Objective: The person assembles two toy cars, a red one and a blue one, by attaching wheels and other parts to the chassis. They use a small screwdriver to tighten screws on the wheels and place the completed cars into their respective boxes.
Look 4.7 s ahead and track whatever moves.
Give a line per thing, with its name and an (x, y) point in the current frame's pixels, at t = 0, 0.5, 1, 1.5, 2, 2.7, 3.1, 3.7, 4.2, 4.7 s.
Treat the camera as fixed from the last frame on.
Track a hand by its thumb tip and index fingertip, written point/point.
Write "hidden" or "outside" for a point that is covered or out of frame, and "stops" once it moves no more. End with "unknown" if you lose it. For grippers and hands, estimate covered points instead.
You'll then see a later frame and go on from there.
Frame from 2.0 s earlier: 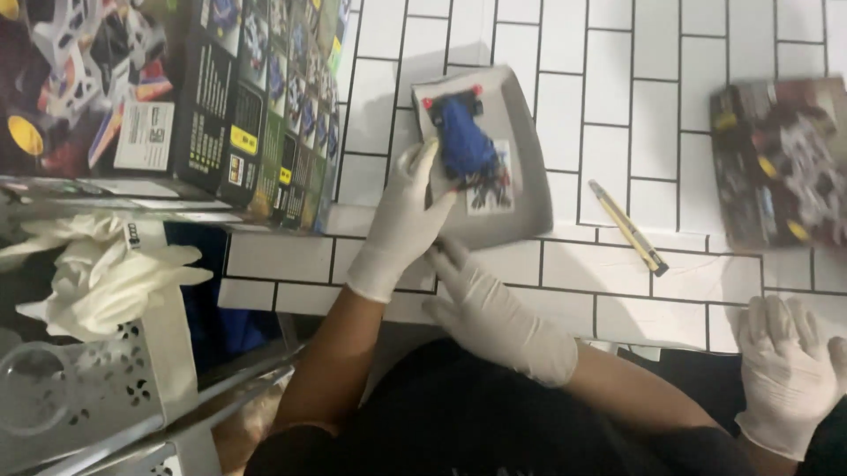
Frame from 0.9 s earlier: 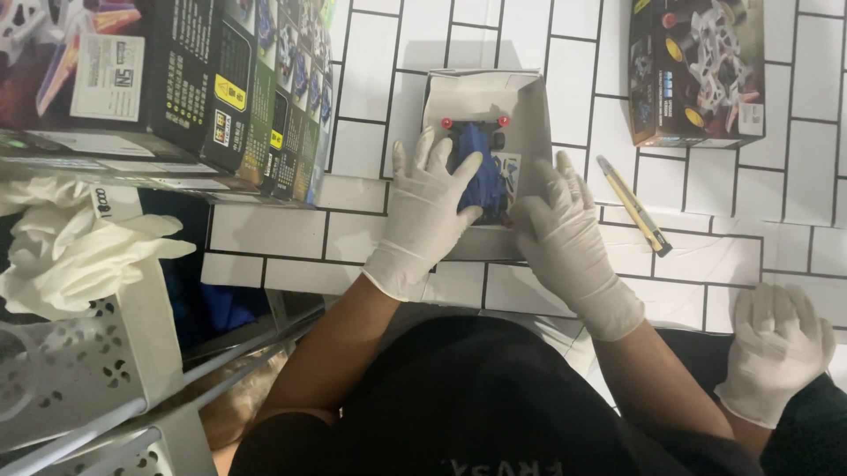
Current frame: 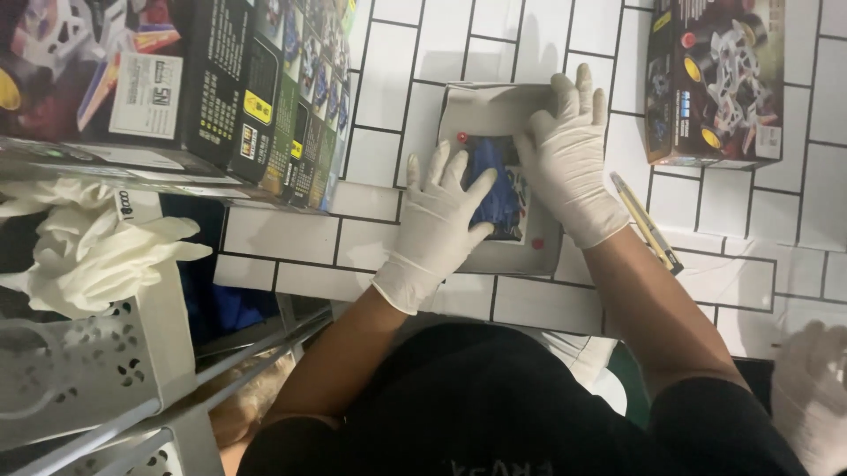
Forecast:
blue toy car body shell: (495, 185) (494, 186) (496, 186) (496, 186) (496, 188) (496, 200) (498, 201) (498, 200) (495, 189) (508, 173)
left hand: (489, 228)/(493, 175) (488, 228)/(493, 175) (490, 226)/(497, 174) (491, 228)/(497, 174) (490, 229)/(496, 175) (490, 228)/(496, 174) (489, 229)/(495, 177) (489, 229)/(496, 175) (490, 228)/(497, 171) (496, 196)/(477, 132)
right hand: (523, 135)/(538, 141) (525, 137)/(540, 136) (527, 141)/(545, 136) (537, 132)/(535, 123) (519, 131)/(510, 113) (480, 130)/(461, 117) (481, 134)/(454, 111) (465, 142)/(472, 136) (517, 157)/(505, 128) (516, 234)/(521, 167)

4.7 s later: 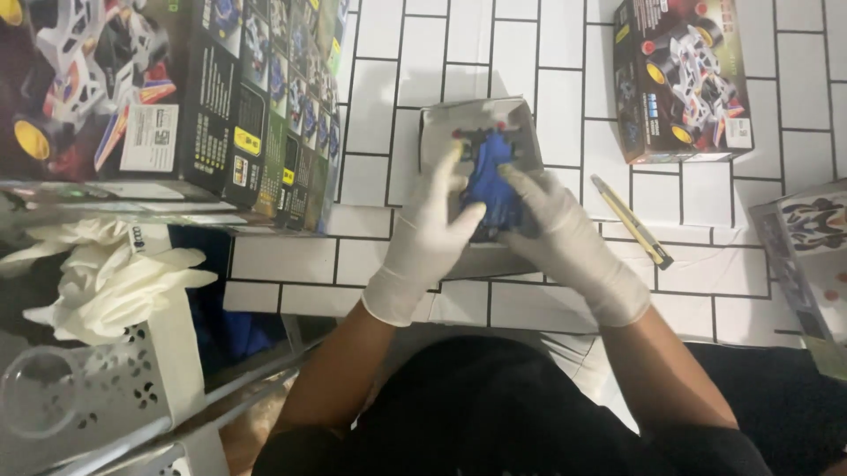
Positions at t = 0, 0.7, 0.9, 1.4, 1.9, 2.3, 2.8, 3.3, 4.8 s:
blue toy car body shell: (491, 182) (437, 181) (434, 186) (430, 181) (435, 183) (435, 185) (436, 182) (474, 206) (497, 187)
black toy car chassis: (484, 156) (404, 173) (399, 178) (397, 175) (406, 167) (405, 168) (415, 155) (433, 180) (439, 212)
thin metal axle: hidden hidden hidden hidden hidden hidden hidden (520, 205) (569, 183)
small black toy wheel: hidden (407, 140) (399, 149) (397, 143) (414, 135) (416, 138) (428, 138) (440, 138) hidden
left hand: (481, 205)/(458, 147) (457, 168)/(447, 142) (461, 174)/(443, 156) (457, 172)/(439, 153) (456, 171)/(448, 147) (464, 172)/(452, 147) (431, 152)/(438, 140) (416, 149)/(445, 149) (428, 171)/(424, 168)
right hand: (506, 240)/(503, 176) (484, 237)/(498, 232) (484, 225)/(494, 228) (481, 224)/(484, 217) (490, 207)/(490, 199) (485, 204)/(494, 205) (512, 223)/(516, 210) (517, 209)/(518, 209) (591, 180)/(585, 189)

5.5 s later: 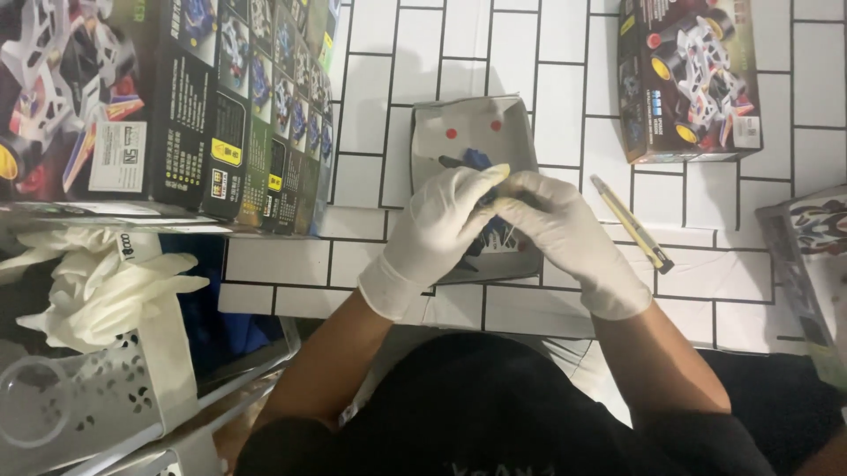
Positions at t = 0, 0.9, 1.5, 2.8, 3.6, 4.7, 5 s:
thin metal axle: (503, 225) hidden hidden (511, 125) hidden hidden hidden
small black toy wheel: hidden hidden hidden (471, 111) (474, 144) hidden hidden
left hand: (497, 205)/(505, 169) (497, 152)/(500, 126) (463, 149)/(480, 108) (465, 117)/(461, 93) (485, 153)/(474, 136) (450, 168)/(439, 136) (467, 176)/(453, 149)
right hand: (492, 196)/(488, 196) (495, 145)/(492, 139) (494, 148)/(485, 134) (522, 135)/(513, 147) (485, 152)/(487, 146) (486, 172)/(480, 149) (474, 171)/(470, 156)

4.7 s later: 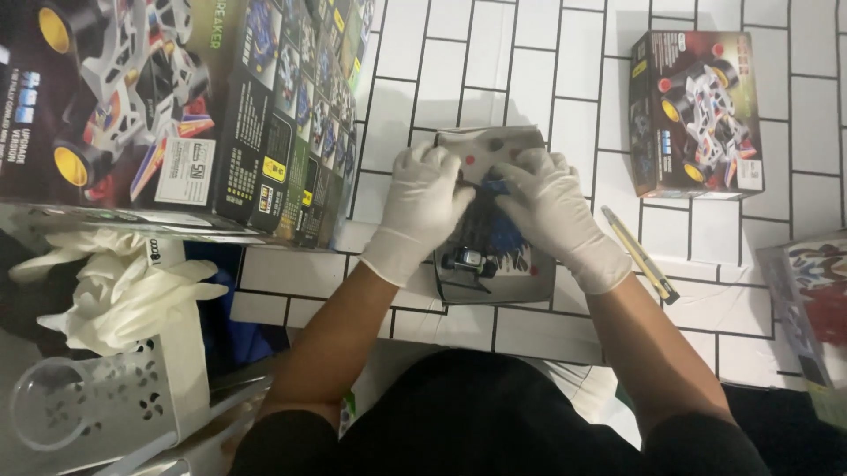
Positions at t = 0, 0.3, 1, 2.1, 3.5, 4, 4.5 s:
left hand: (468, 193)/(458, 161) (487, 202)/(475, 176) (505, 220)/(501, 180) (485, 207)/(493, 191) (466, 202)/(471, 197) (468, 194)/(463, 186) (465, 195)/(465, 188)
right hand: (502, 199)/(498, 176) (493, 198)/(490, 183) (499, 211)/(500, 198) (496, 186)/(476, 183) (484, 204)/(490, 202) (478, 206)/(484, 208) (482, 204)/(484, 206)

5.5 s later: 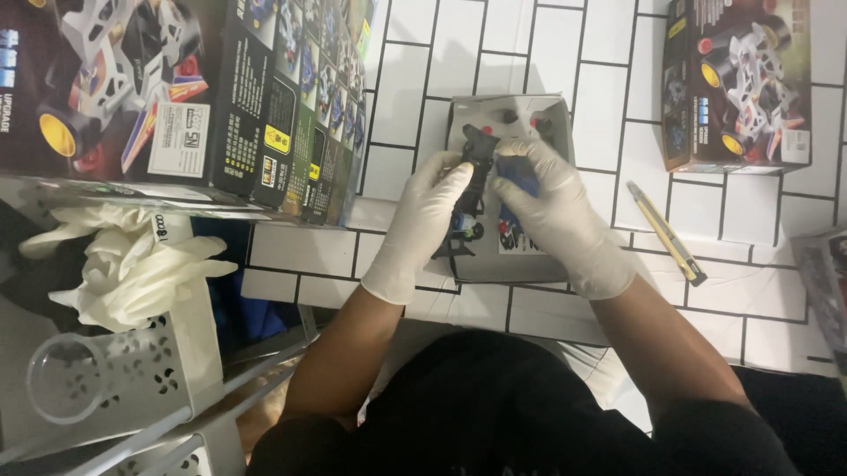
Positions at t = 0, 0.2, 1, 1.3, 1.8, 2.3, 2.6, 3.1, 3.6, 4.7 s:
black toy car chassis: (470, 198) (474, 194) (493, 187) (471, 169) (472, 169) (474, 208) (473, 217) (472, 231) (472, 231) (516, 212)
left hand: (474, 161)/(478, 158) (475, 163)/(480, 159) (480, 184)/(481, 158) (463, 170)/(465, 142) (491, 173)/(487, 157) (482, 204)/(450, 175) (507, 220)/(515, 155) (535, 175)/(538, 150) (486, 172)/(470, 155) (555, 195)/(552, 170)
right hand: (500, 176)/(499, 151) (483, 170)/(497, 157) (492, 185)/(497, 172) (517, 168)/(524, 158) (489, 206)/(491, 221) (558, 205)/(558, 183) (531, 206)/(523, 180) (519, 170)/(528, 154) (547, 134)/(538, 122) (542, 208)/(552, 190)

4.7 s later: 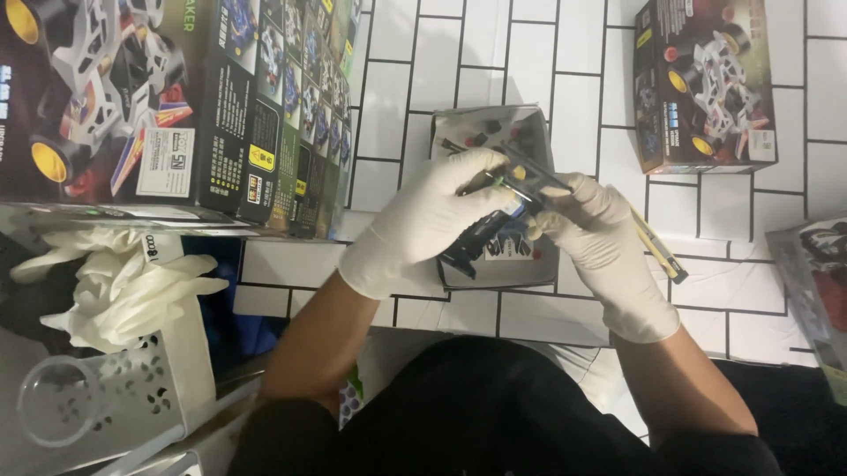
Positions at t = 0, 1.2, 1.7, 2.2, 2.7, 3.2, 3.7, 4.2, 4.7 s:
black toy car chassis: (496, 218) (457, 264) (464, 232) (457, 245) stops
small black toy wheel: hidden hidden hidden (489, 165) (461, 148) hidden hidden hidden hidden
left hand: (529, 199)/(527, 176) (502, 247)/(504, 222) (493, 218)/(472, 199) (506, 176)/(495, 157) (487, 159)/(469, 124) (502, 188)/(503, 168) (478, 158)/(476, 166) (494, 170)/(500, 146) (464, 244)/(431, 189)
right hand: (521, 213)/(530, 195) (491, 217)/(504, 220) (512, 197)/(486, 161) (485, 167)/(496, 162) (529, 159)/(522, 152) (487, 181)/(492, 165) (489, 169)/(496, 158) (487, 165)/(488, 156) (487, 226)/(455, 188)

